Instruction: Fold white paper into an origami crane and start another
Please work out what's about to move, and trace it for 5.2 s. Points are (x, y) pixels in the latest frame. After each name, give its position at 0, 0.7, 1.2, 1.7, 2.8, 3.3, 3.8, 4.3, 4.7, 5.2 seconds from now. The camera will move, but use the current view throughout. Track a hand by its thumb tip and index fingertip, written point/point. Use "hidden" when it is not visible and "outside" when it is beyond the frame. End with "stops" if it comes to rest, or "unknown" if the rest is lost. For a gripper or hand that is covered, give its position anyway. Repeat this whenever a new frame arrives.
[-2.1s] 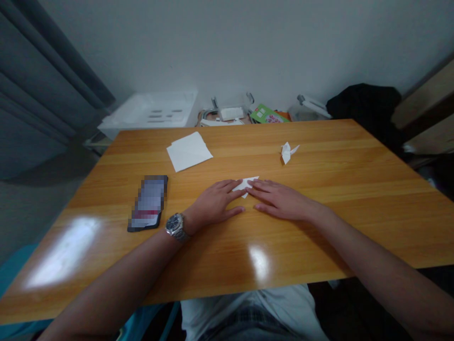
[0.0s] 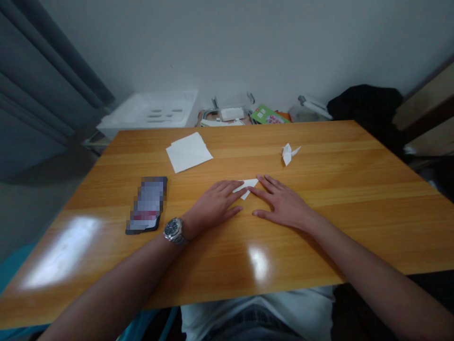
left hand: (242, 209)/(248, 191) (239, 204)/(240, 188) (239, 203)/(240, 185) (237, 202)/(240, 185) (236, 202)/(237, 191) (236, 199)/(238, 191) (237, 201)/(240, 192) (237, 198)/(239, 192) (237, 196)/(235, 195) (240, 197)/(237, 197)
right hand: (254, 213)/(250, 187) (259, 209)/(252, 195) (256, 211)/(246, 199) (251, 190)/(242, 184) (252, 197)/(245, 193) (251, 196)/(246, 193) (251, 197)/(247, 197) (252, 196)/(247, 197) (252, 193)/(247, 191) (249, 195)/(247, 195)

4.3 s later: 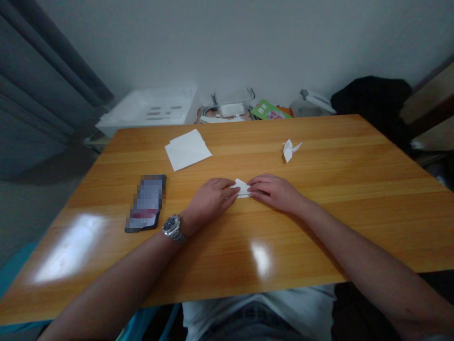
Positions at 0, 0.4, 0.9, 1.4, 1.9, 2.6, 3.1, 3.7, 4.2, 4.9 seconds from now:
white paper being folded: (242, 189) (243, 188) (242, 189) (242, 183) (241, 184) (244, 185) (243, 194) (245, 198) (242, 198) (246, 195)
left hand: (237, 196)/(239, 190) (237, 193)/(235, 192) (240, 195)/(237, 194) (235, 189)/(234, 188) (235, 188)/(235, 187) (238, 193)/(238, 190) (240, 198)/(239, 194) (242, 201)/(239, 200) (237, 200)/(241, 193) (235, 208)/(243, 196)

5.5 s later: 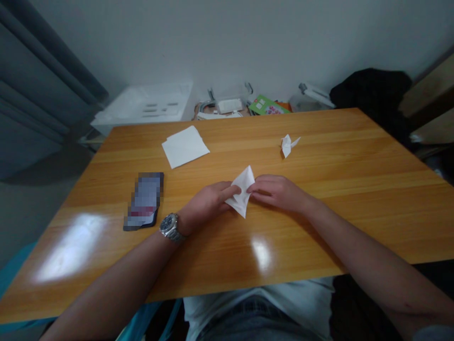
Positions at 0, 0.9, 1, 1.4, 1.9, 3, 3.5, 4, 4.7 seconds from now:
white paper being folded: (242, 191) (241, 189) (241, 188) (241, 185) (244, 176) (247, 180) (245, 181) (241, 188) (239, 196)
left hand: (236, 202)/(239, 196) (235, 201)/(237, 200) (236, 200)/(237, 200) (239, 196)/(239, 179) (242, 192)/(235, 171) (237, 187)/(231, 192) (232, 182)/(227, 190) (233, 182)/(231, 184) (233, 182)/(231, 185)
right hand: (251, 196)/(248, 196) (246, 200)/(246, 200) (246, 199)/(246, 199) (246, 193)/(248, 191) (247, 186)/(254, 180) (251, 177)/(255, 177) (249, 180)/(251, 183) (246, 187)/(250, 190) (245, 193)/(247, 196)

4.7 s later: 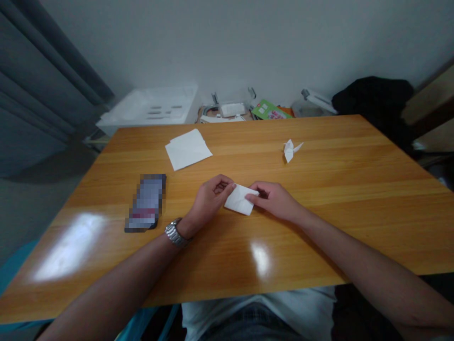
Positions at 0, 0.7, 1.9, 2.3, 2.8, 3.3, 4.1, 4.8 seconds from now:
white paper being folded: (241, 200) (249, 190) (240, 180) stops
left hand: (235, 185)/(233, 188) (238, 193)/(240, 187) (239, 208)/(245, 193) (238, 207)/(244, 194) (240, 209)/(245, 193) (240, 210)/(247, 194) (240, 208)/(243, 191) (239, 206)/(241, 188)
right hand: (247, 197)/(248, 200) (254, 186)/(256, 189) (252, 200)/(242, 189) (257, 195)/(249, 182) (263, 182)/(259, 167) (255, 204)/(243, 187) (260, 194)/(253, 178) (259, 193)/(251, 181)

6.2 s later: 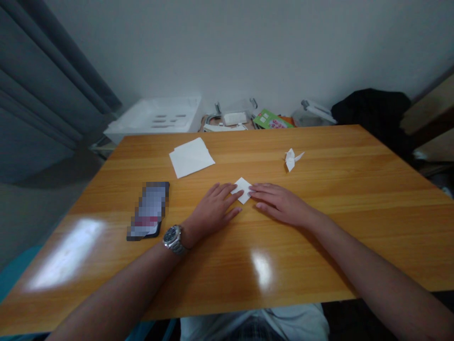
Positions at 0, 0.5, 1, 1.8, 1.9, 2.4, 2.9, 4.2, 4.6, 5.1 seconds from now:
white paper being folded: (242, 190) (240, 194) (242, 197) (240, 199) (241, 198) (244, 200) (250, 203) stops
left hand: (239, 209)/(244, 193) (240, 209)/(240, 192) (239, 210)/(243, 195) (241, 210)/(241, 196) (240, 208)/(241, 196) (242, 210)/(245, 199) (246, 221)/(250, 208) (248, 223)/(254, 209) stops
right hand: (257, 206)/(247, 196) (255, 211)/(245, 202) (259, 204)/(248, 197) (256, 207)/(247, 204) (257, 205)/(247, 201) (256, 203)/(249, 201) (258, 199)/(255, 200) (256, 194)/(257, 196) stops

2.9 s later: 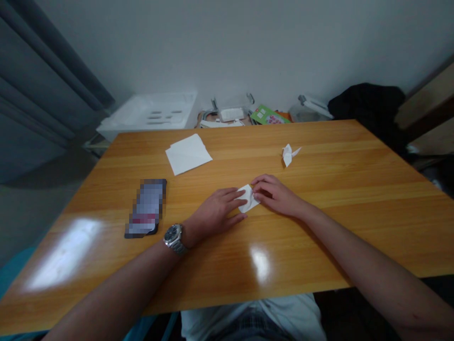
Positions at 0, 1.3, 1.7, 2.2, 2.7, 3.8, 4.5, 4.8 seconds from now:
left hand: (244, 217)/(248, 204) (246, 219)/(252, 205) (247, 220)/(253, 204) (246, 219)/(252, 205) (244, 230)/(255, 216) (244, 229)/(255, 212) (245, 228)/(255, 212) (242, 228)/(253, 219)

